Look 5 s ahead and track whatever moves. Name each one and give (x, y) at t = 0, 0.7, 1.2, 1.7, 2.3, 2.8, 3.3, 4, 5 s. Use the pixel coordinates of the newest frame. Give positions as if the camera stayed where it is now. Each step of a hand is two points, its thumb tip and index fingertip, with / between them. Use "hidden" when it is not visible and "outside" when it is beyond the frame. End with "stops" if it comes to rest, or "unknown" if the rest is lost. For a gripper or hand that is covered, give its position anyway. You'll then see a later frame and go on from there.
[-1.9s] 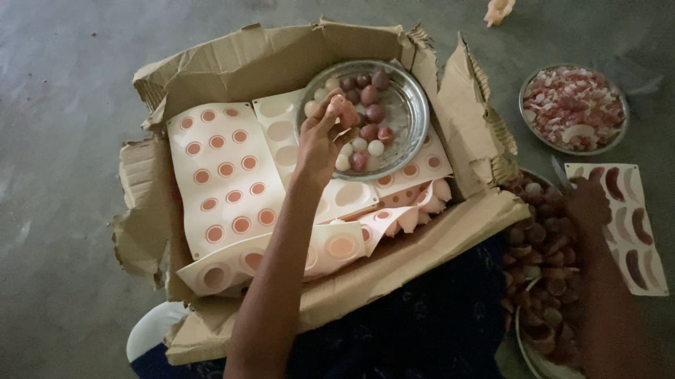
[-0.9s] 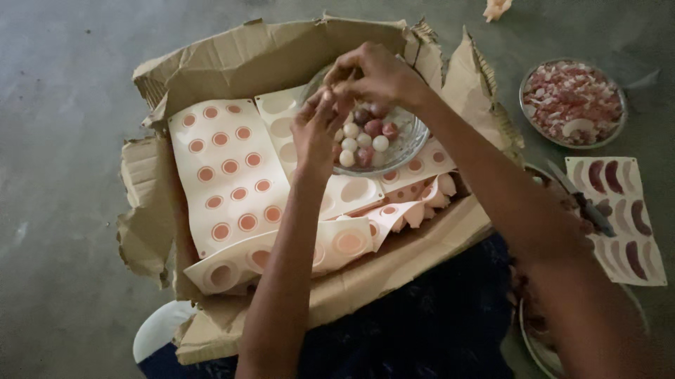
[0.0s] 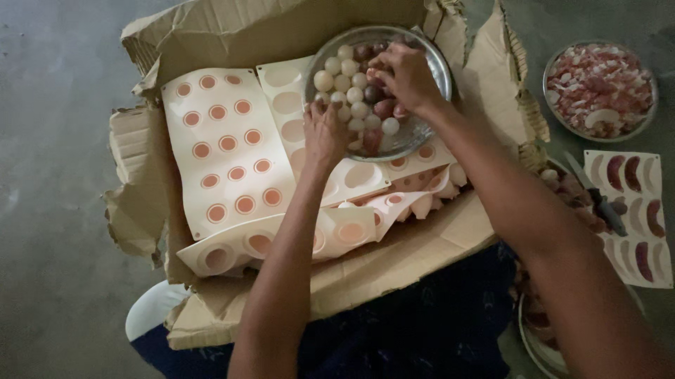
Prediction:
left hand: (352, 132)/(339, 103) (358, 135)/(340, 102) (359, 135)/(340, 101) (358, 134)/(340, 101) (359, 135)/(338, 102) (358, 136)/(337, 101) (361, 141)/(343, 102) (347, 143)/(342, 112) (351, 148)/(344, 112)
right hand: (371, 74)/(375, 69) (373, 69)/(373, 63) (371, 74)/(377, 66) (369, 77)/(368, 65) (371, 78)/(373, 68) (370, 79)/(372, 69) (389, 88)/(387, 69) (390, 96)/(391, 83) (396, 93)/(394, 83)

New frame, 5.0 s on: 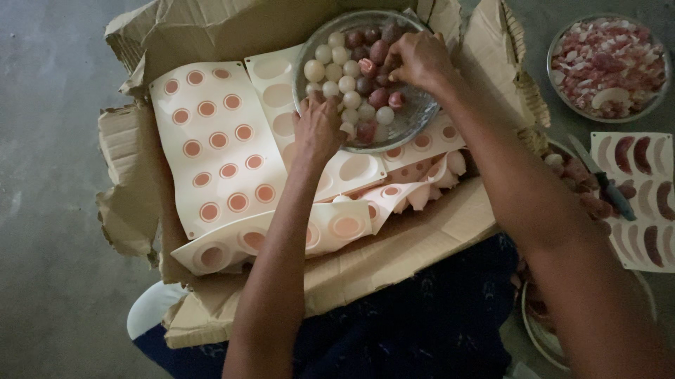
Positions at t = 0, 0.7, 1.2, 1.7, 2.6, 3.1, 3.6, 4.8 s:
round red wax shell: (397, 100) (397, 100) (399, 99) (407, 84) (400, 91) (398, 94) (399, 93) (390, 81)
left hand: (346, 137)/(338, 100) (366, 137)/(366, 115) (365, 131)/(363, 116) (364, 135)/(361, 116) (366, 131)/(362, 115) (361, 131)/(361, 116) (364, 131)/(362, 113) (362, 126)/(369, 105)
right hand: (393, 79)/(391, 68) (396, 79)/(394, 64) (405, 111)/(407, 90) (411, 92)/(399, 83) (410, 105)/(398, 80) (407, 106)/(402, 80) (407, 104)/(403, 81) (606, 250)/(612, 245)

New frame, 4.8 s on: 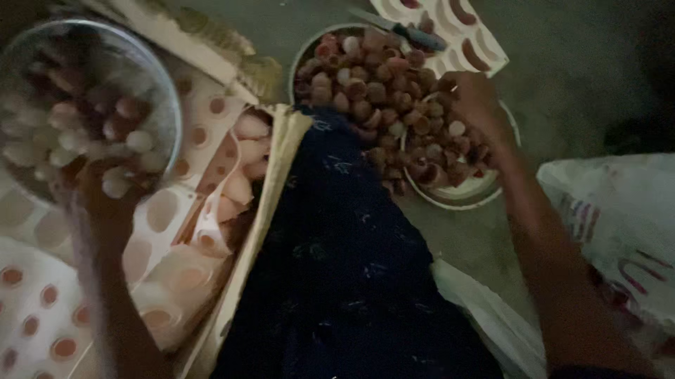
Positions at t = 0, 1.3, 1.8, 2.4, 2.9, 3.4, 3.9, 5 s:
hollow red wax cup: hidden hidden hidden hidden hidden (51, 151) (42, 162) (37, 172)
left hand: (149, 191)/(130, 171) (143, 196)/(123, 178) (134, 191)/(112, 175) (66, 175)/(71, 156) (36, 202)/(54, 175) (47, 200)/(73, 175) (55, 183)/(54, 170) (60, 185)/(56, 166)
right hand: (438, 93)/(439, 85) (411, 134)/(416, 104) (416, 127)/(424, 117) (261, 85)/(232, 38) outside/(6, 187) (23, 130)/(25, 150) (52, 163)/(27, 152) (49, 171)/(25, 158)

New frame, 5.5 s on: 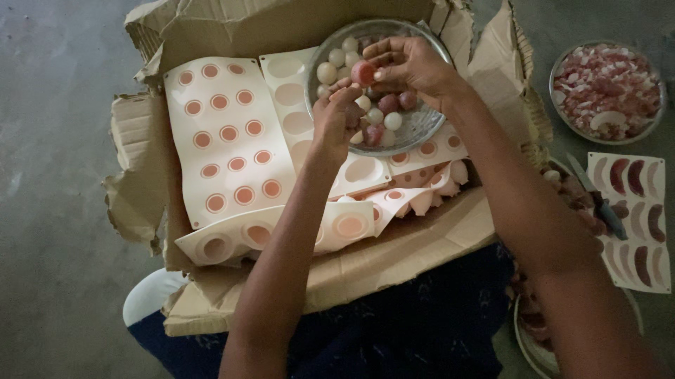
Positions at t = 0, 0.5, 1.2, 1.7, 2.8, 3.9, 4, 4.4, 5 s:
hollow red wax cup: (364, 73) (364, 73) (412, 54) (413, 65) hidden hidden (404, 65) stops
dark red wax shell: hidden hidden hidden hidden (356, 93) (367, 61) (393, 40) (421, 53) (420, 54)
right hand: (374, 76)/(366, 57) (371, 87)/(364, 62) (410, 59)/(415, 43) (410, 73)/(412, 61) (356, 98)/(354, 81) (378, 64)/(375, 55) (399, 43)/(399, 35) (427, 55)/(422, 55) (428, 65)/(418, 52)

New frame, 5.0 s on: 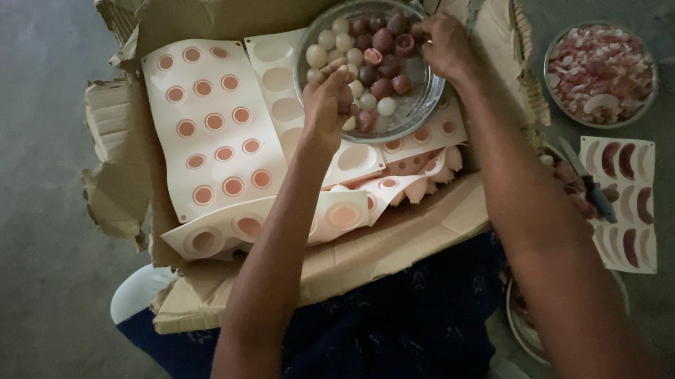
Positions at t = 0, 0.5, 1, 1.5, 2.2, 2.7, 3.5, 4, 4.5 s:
mauve wax shell: (344, 97) (340, 93) (347, 84) (407, 34) (421, 22) (419, 53) (417, 56) (422, 56) hidden
left hand: (343, 67)/(344, 62) (329, 63)/(343, 62) (314, 62)/(334, 58) (323, 62)/(337, 59) (329, 67)/(336, 61) (329, 67)/(340, 59) (362, 96)/(354, 82) (368, 114)/(363, 106) (371, 114)/(367, 101)
right hand: (427, 43)/(416, 29) (424, 34)/(415, 23) (345, 92)/(345, 69) (399, 44)/(398, 37) (414, 36)/(422, 16) (417, 54)/(419, 40) (429, 52)/(422, 38) (426, 52)/(421, 45) (405, 78)/(409, 52)

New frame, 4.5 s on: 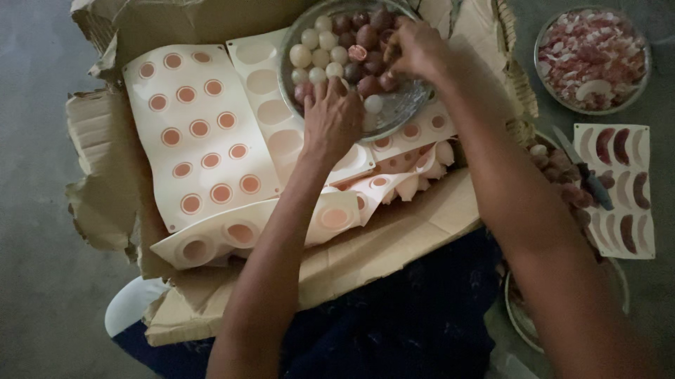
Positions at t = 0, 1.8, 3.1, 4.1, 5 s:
left hand: (359, 113)/(354, 100) (355, 101)/(352, 97) (360, 109)/(355, 102) (366, 107)/(354, 103) (328, 54)/(360, 61)

